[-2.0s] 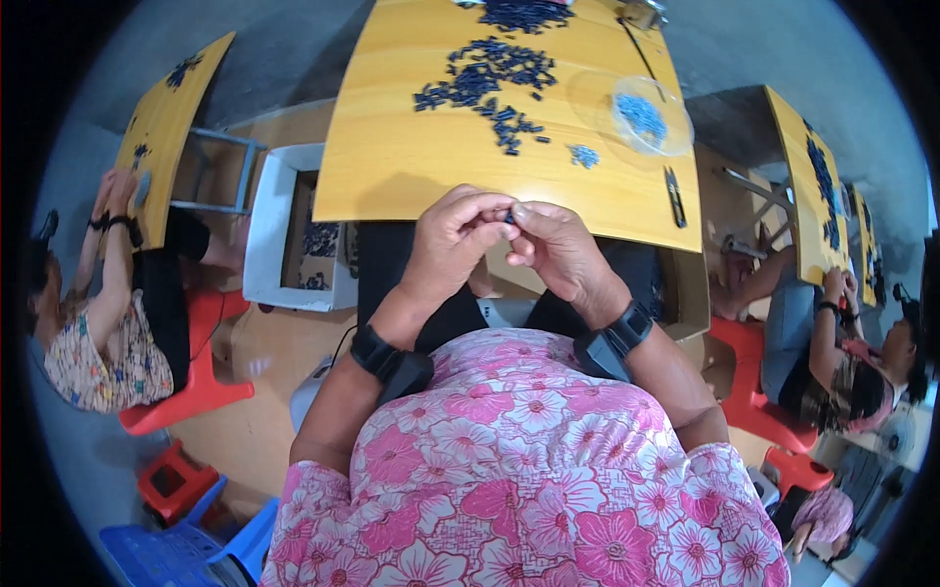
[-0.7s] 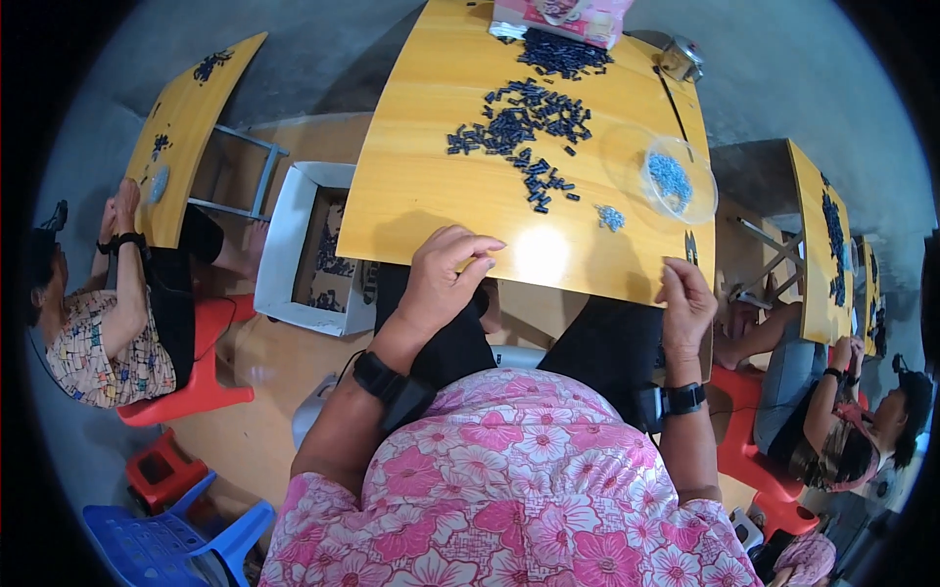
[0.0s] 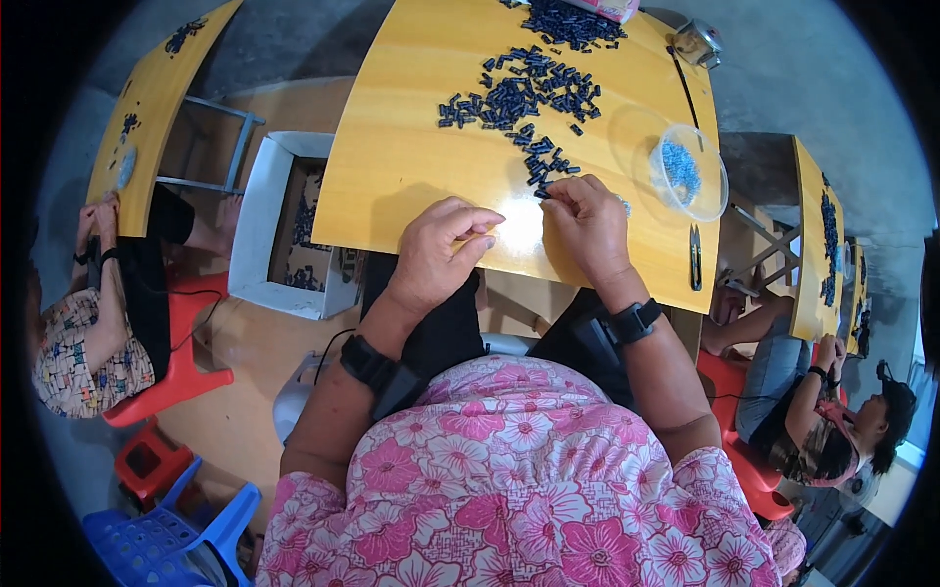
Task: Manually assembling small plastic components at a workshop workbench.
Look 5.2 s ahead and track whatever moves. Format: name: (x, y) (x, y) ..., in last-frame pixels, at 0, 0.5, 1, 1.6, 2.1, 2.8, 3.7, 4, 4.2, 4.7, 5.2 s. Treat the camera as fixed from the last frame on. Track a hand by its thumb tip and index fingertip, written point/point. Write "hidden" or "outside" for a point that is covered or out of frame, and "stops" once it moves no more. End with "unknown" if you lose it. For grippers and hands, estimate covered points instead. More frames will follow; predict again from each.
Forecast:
small dark blue plastic shell: (542, 194) (535, 211) (539, 220) (536, 220) hidden hidden (521, 230) stops
right hand: (552, 204)/(553, 193) (546, 217)/(546, 208) (544, 226)/(548, 214) (537, 228)/(545, 219) (535, 233)/(534, 221) (528, 237)/(526, 228) (598, 222)/(602, 215) (602, 224)/(606, 220) (600, 224)/(604, 218) (603, 224)/(603, 215) (608, 223)/(608, 217)

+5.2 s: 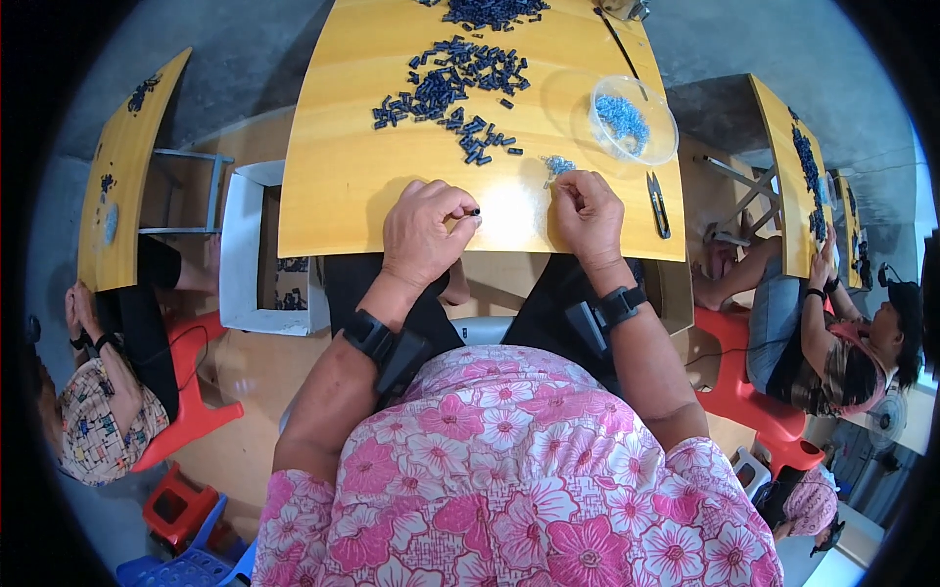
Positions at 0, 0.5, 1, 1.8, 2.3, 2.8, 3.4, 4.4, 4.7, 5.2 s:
tiny light blue plastic insert: hidden hidden (545, 186) (518, 195) (490, 207) hidden hidden hidden hidden hidden
right hand: (560, 188)/(559, 183) (553, 191)/(547, 182) (551, 192)/(549, 190) (525, 194)/(523, 188) (496, 209)/(492, 195) (491, 215)/(488, 197) (482, 222)/(485, 204) (502, 219)/(486, 206) (501, 219)/(489, 209) (501, 225)/(487, 213)

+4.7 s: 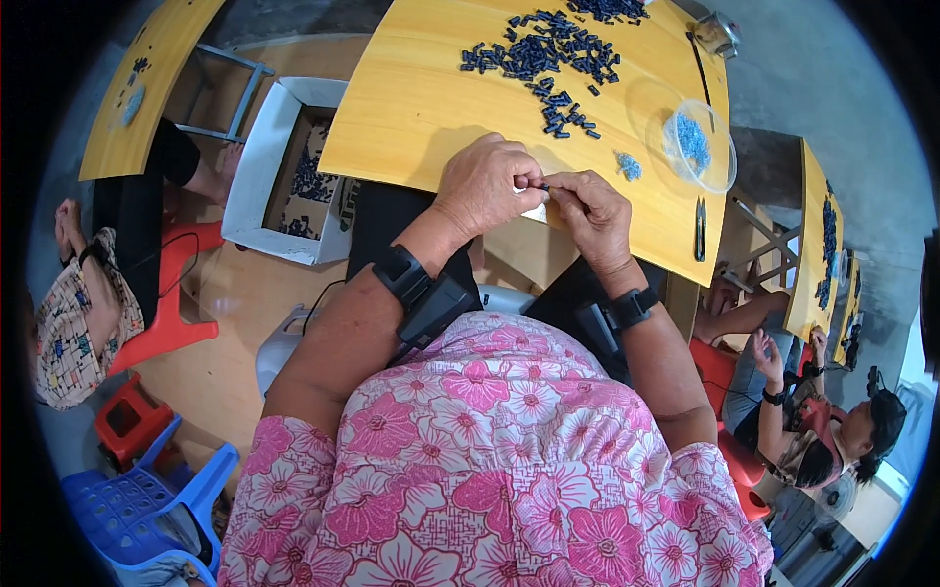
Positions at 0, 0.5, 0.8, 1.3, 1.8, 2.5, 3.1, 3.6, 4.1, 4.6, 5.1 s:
left hand: (533, 194)/(525, 188) (533, 194)/(528, 189) (530, 187)/(531, 184) (537, 183)/(536, 175) (538, 178)/(533, 175) (538, 180)/(533, 174) (537, 180)/(534, 174) (538, 177)/(533, 171) (538, 179)/(536, 179) stops
right hand: (557, 197)/(550, 183) (557, 202)/(549, 186) (552, 203)/(544, 189) (552, 188)/(554, 175) (550, 184)/(552, 172) (554, 181)/(551, 173) (553, 182)/(552, 174) (558, 181)/(554, 167) (557, 189)/(552, 176) (558, 189)/(554, 180) (562, 106)/(558, 105)

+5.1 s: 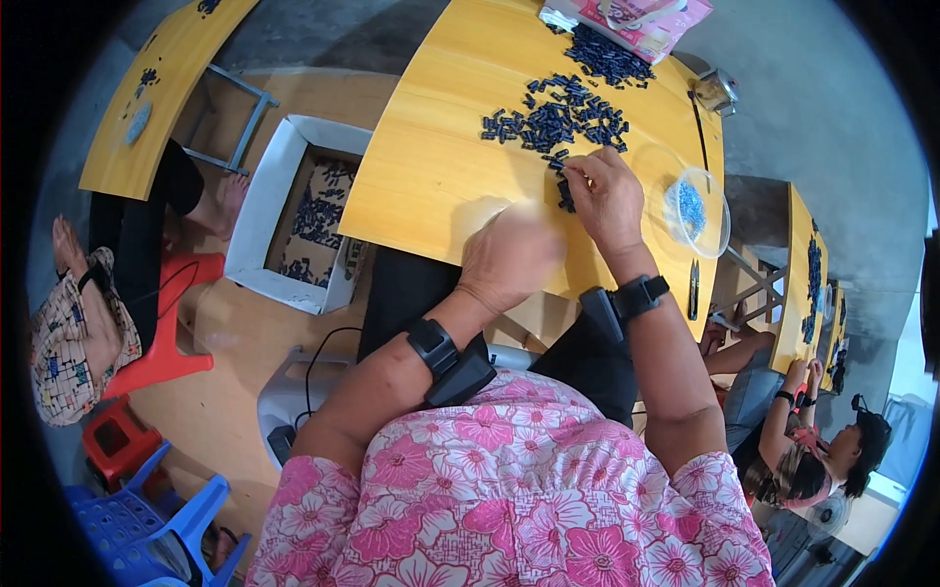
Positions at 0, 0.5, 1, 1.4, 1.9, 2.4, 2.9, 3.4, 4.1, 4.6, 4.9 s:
small dark blue plastic shell: hidden (559, 161) (559, 158) (558, 159) (553, 165) (576, 202) (563, 240) stops
right hand: (573, 176)/(569, 174) (555, 160)/(556, 161) (557, 164)/(557, 158) (561, 163)/(555, 156) (554, 165)/(561, 157) (573, 212)/(580, 203) (571, 244)/(565, 237) (571, 242)/(564, 237) (569, 242)/(563, 236) (570, 252)/(565, 242) (571, 253)/(565, 242)

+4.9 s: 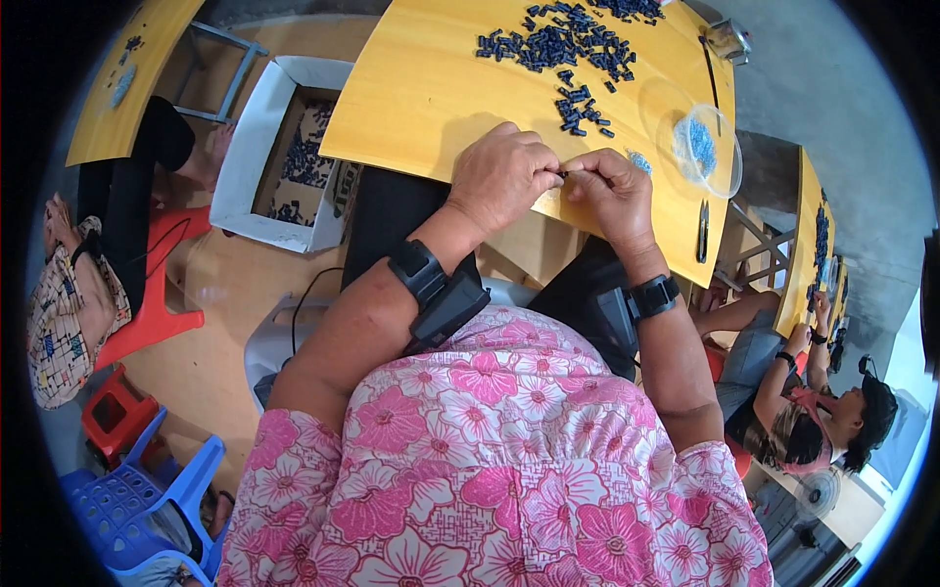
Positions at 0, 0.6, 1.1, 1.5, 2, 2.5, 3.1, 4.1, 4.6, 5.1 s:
small dark blue plastic shell: (561, 173) (557, 184) (554, 194) (552, 217) (554, 229) (549, 232) (545, 218) (550, 219) (542, 223) (540, 221)
small dark blue plastic shell: (564, 173) (560, 183) (557, 193) (554, 216) (556, 228) (551, 232) (547, 216) (552, 219) (544, 223) (542, 221)
left hand: (551, 180)/(544, 173) (549, 177)/(539, 173) (542, 204)/(543, 202) (544, 230)/(543, 230) (547, 240)/(544, 236) (544, 241)/(544, 238) (541, 230)/(538, 225) (545, 221)/(549, 208) (539, 222)/(545, 202) (536, 225)/(543, 198)
right hand: (573, 181)/(567, 169) (561, 180)/(556, 167) (562, 206)/(556, 181) (565, 224)/(558, 207) (569, 216)/(554, 218) (560, 217)/(548, 220) (559, 238)/(559, 200) (536, 240)/(547, 207) (535, 243)/(541, 207) (532, 246)/(540, 210)

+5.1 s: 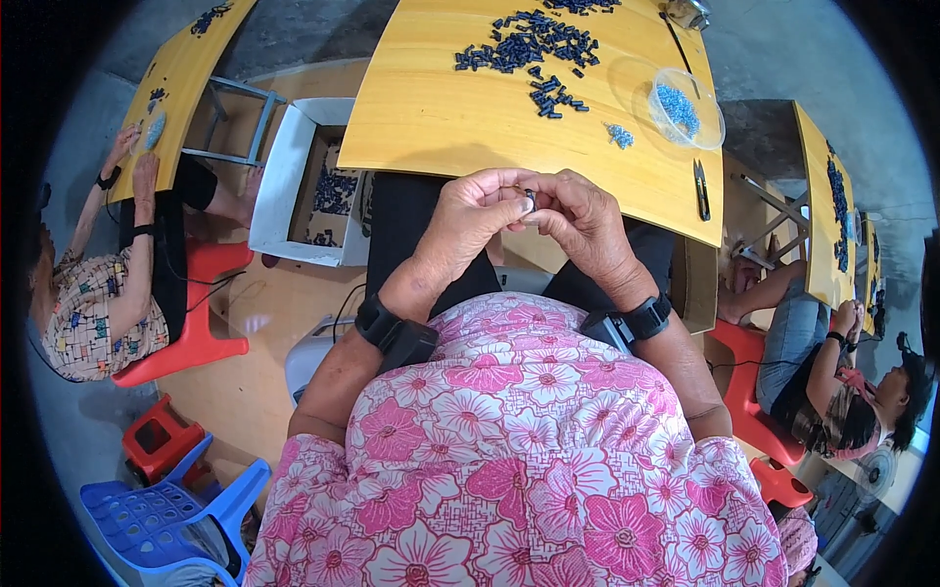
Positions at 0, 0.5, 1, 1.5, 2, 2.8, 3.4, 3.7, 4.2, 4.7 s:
small dark blue plastic shell: (530, 198) (533, 204) (532, 200) (532, 199) (611, 181) hidden hidden hidden hidden hidden
small dark blue plastic shell: (532, 198) (535, 204) (533, 200) (533, 199) (613, 181) hidden hidden hidden hidden hidden
small dark blue plastic shell: hidden hidden hidden hidden hidden (554, 120) (554, 120) (554, 121) (556, 147) (532, 185)
left hand: (526, 201)/(533, 180) (552, 228)/(543, 180) (549, 217)/(539, 182) (546, 210)/(540, 183) (533, 221)/(537, 177) (516, 209)/(529, 190) (508, 205)/(522, 187) (513, 201)/(527, 185) (521, 201)/(532, 176) (525, 198)/(525, 181)
right hand: (525, 221)/(528, 188) (531, 220)/(530, 188) (533, 214)/(526, 190) (533, 212)/(527, 192) (609, 196)/(606, 176) (693, 218)/(693, 207) (566, 132)/(566, 120) (566, 132)/(565, 123) (563, 157)/(563, 150) (541, 193)/(537, 184)

